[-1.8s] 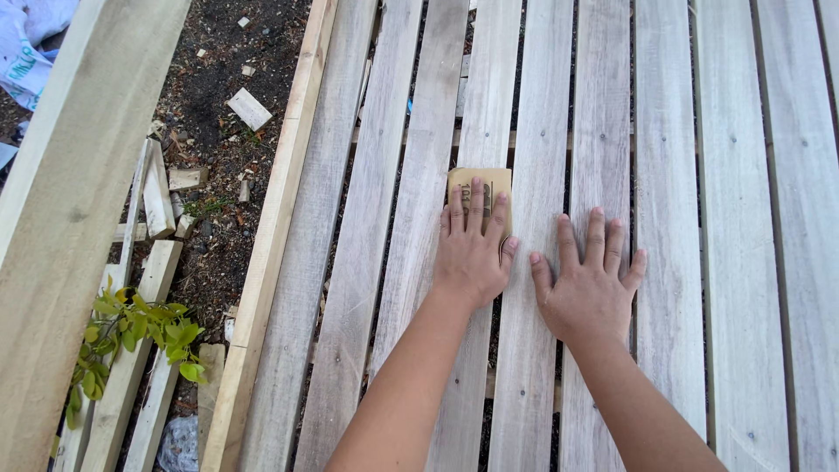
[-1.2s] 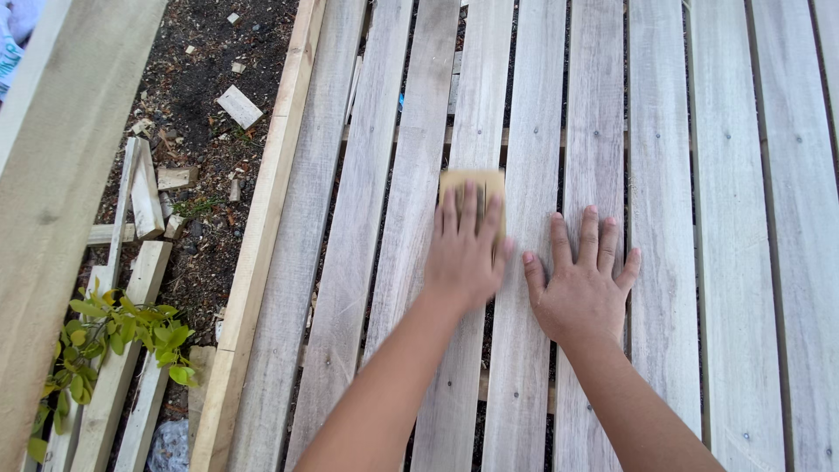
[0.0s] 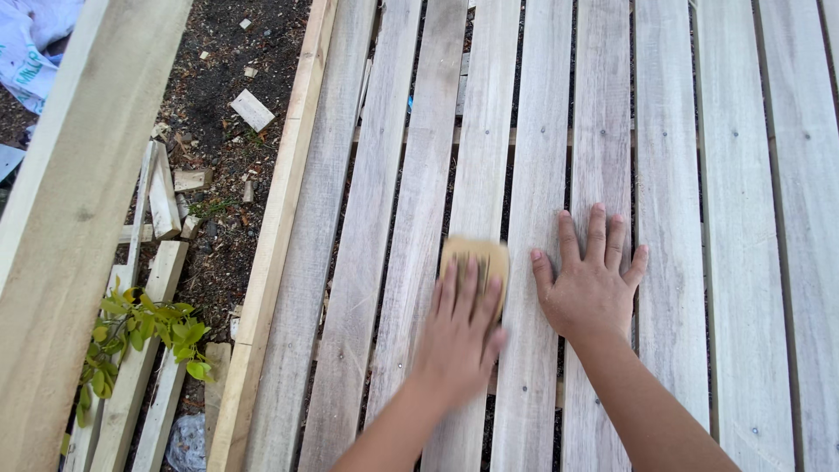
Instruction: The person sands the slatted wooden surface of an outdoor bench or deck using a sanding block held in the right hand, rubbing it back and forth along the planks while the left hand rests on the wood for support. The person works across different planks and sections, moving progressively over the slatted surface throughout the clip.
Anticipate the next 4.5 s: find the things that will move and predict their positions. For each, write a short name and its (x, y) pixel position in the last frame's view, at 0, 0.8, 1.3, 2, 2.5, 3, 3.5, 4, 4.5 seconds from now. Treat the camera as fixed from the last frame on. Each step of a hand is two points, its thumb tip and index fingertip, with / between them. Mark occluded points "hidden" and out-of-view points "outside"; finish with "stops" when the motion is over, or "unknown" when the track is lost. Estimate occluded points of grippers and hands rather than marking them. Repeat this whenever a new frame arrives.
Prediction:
tan sandpaper pad: (471, 282) (470, 302) (486, 130) (484, 139) (470, 297) (487, 195) (485, 202) (474, 308) (489, 157)
left hand: (507, 325)/(494, 269) (504, 343)/(493, 287) (523, 153)/(501, 113) (518, 166)/(506, 125) (505, 339)/(491, 284) (523, 223)/(506, 181) (523, 227)/(505, 184) (513, 355)/(494, 298) (529, 187)/(502, 145)

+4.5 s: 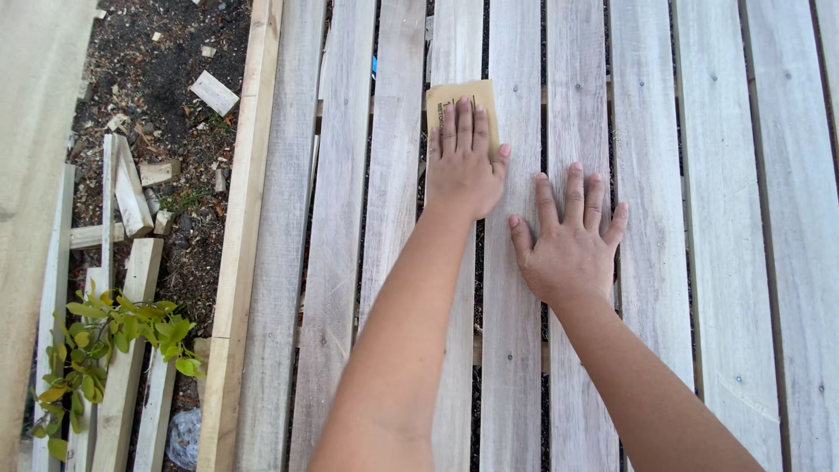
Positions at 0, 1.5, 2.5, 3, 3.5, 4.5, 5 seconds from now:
tan sandpaper pad: (463, 122) (449, 244) (451, 124) (443, 284) (452, 57) (450, 116) (451, 174)
left hand: (506, 149)/(476, 108) (493, 275)/(478, 227) (493, 152)/(473, 111) (481, 321)/(467, 266) (492, 75)/(469, 40) (493, 143)/(468, 102) (497, 203)/(474, 153)

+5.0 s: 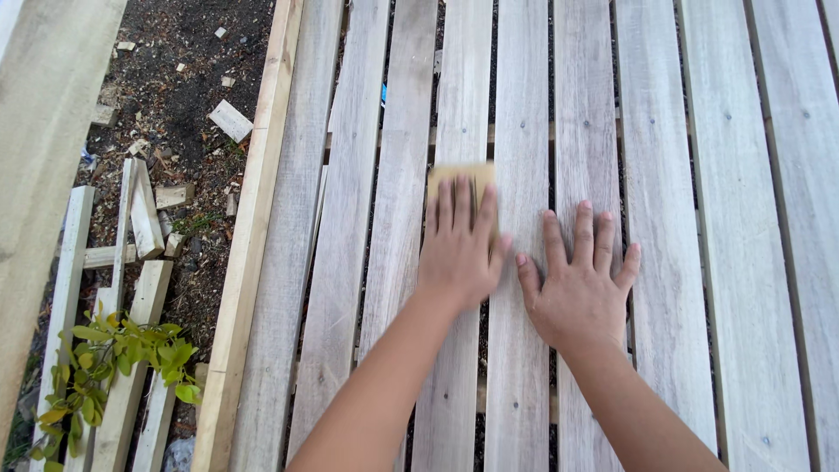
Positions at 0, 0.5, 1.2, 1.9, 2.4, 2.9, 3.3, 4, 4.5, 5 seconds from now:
tan sandpaper pad: (460, 206) (459, 292) (463, 162) (464, 133) (490, 354) (511, 158) (508, 327) (503, 310) (506, 140) (503, 229)
left hand: (507, 236)/(484, 185) (503, 333)/(482, 275) (503, 189)/(484, 146) (505, 154)/(484, 115) (538, 403)/(517, 339) (559, 183)/(533, 142) (561, 366)/(537, 306) (550, 360)/(528, 298) (556, 164)/(527, 126) (556, 261)/(530, 211)
right hand: (523, 258)/(553, 212) (522, 256)/(550, 210) (524, 258)/(555, 212) (523, 258)/(552, 212) (555, 261)/(569, 215) (611, 272)/(648, 227) (605, 272)/(644, 226) stops

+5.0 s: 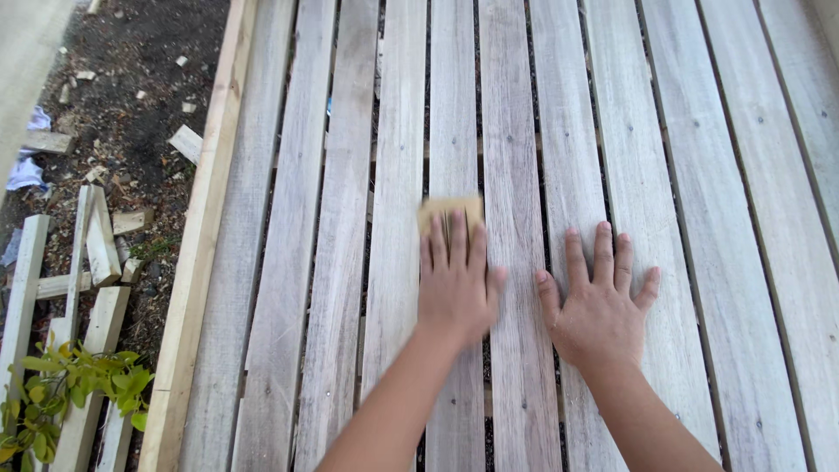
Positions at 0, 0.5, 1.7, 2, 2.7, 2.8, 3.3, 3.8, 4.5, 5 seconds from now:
tan sandpaper pad: (451, 237) (450, 276) (450, 122) (450, 251) (451, 180) (452, 251) (450, 135) (452, 309) (450, 309) (449, 125)
left hand: (500, 265)/(476, 219) (499, 310)/(474, 258) (492, 132)/(469, 102) (496, 288)/(474, 237) (496, 204)/(475, 163) (499, 284)/(476, 233) (496, 149)/(470, 116) (493, 351)/(475, 298) (498, 351)/(477, 296) (494, 141)/(464, 109)

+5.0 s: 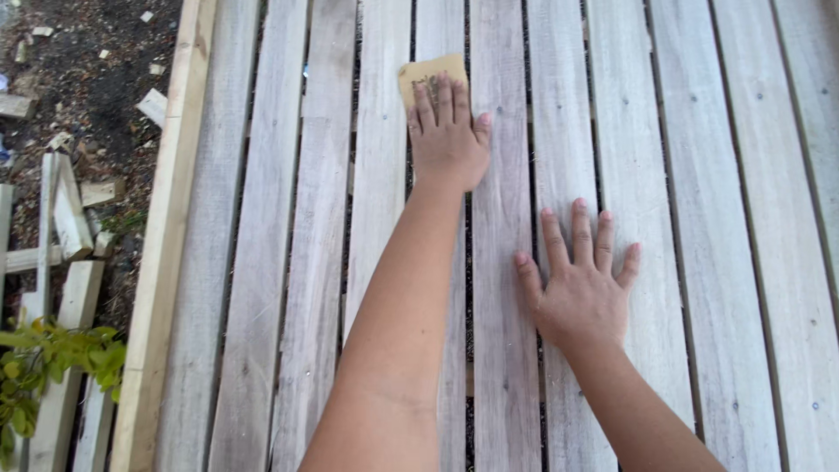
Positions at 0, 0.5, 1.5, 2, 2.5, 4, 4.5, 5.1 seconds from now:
tan sandpaper pad: (437, 96) (437, 254) (440, 133) (436, 320) (440, 101) (438, 97) (435, 299) (436, 213)
left hand: (483, 114)/(453, 79) (488, 292)/(463, 237) (489, 155)/(464, 115) (479, 366)/(461, 306) (487, 121)/(458, 86) (482, 114)/(452, 82) (482, 336)/(457, 279) (480, 246)/(462, 195)

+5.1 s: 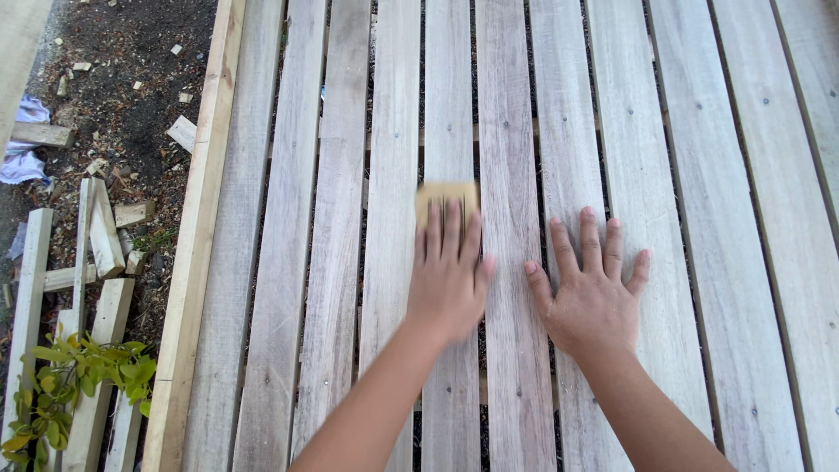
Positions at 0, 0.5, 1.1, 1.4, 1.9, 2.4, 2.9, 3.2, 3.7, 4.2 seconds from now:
tan sandpaper pad: (447, 224) (445, 114) (447, 249) (443, 100) (448, 296) (448, 160) (448, 149) (447, 128) (486, 351) (488, 148)
left hand: (492, 255)/(473, 206) (489, 128)/(464, 98) (502, 277)/(472, 225) (488, 108)/(459, 79) (499, 334)/(473, 279) (494, 189)/(471, 146) (494, 167)/(469, 131) (495, 143)/(469, 110) (547, 389)/(511, 332) (548, 168)/(507, 127)
right hand: (532, 266)/(559, 219) (532, 270)/(558, 223) (532, 269)/(560, 221) (533, 272)/(561, 226) (531, 267)/(559, 221) (535, 268)/(564, 221) (534, 270)/(562, 221) (541, 266)/(563, 222) (629, 285)/(662, 238) (623, 286)/(662, 239)

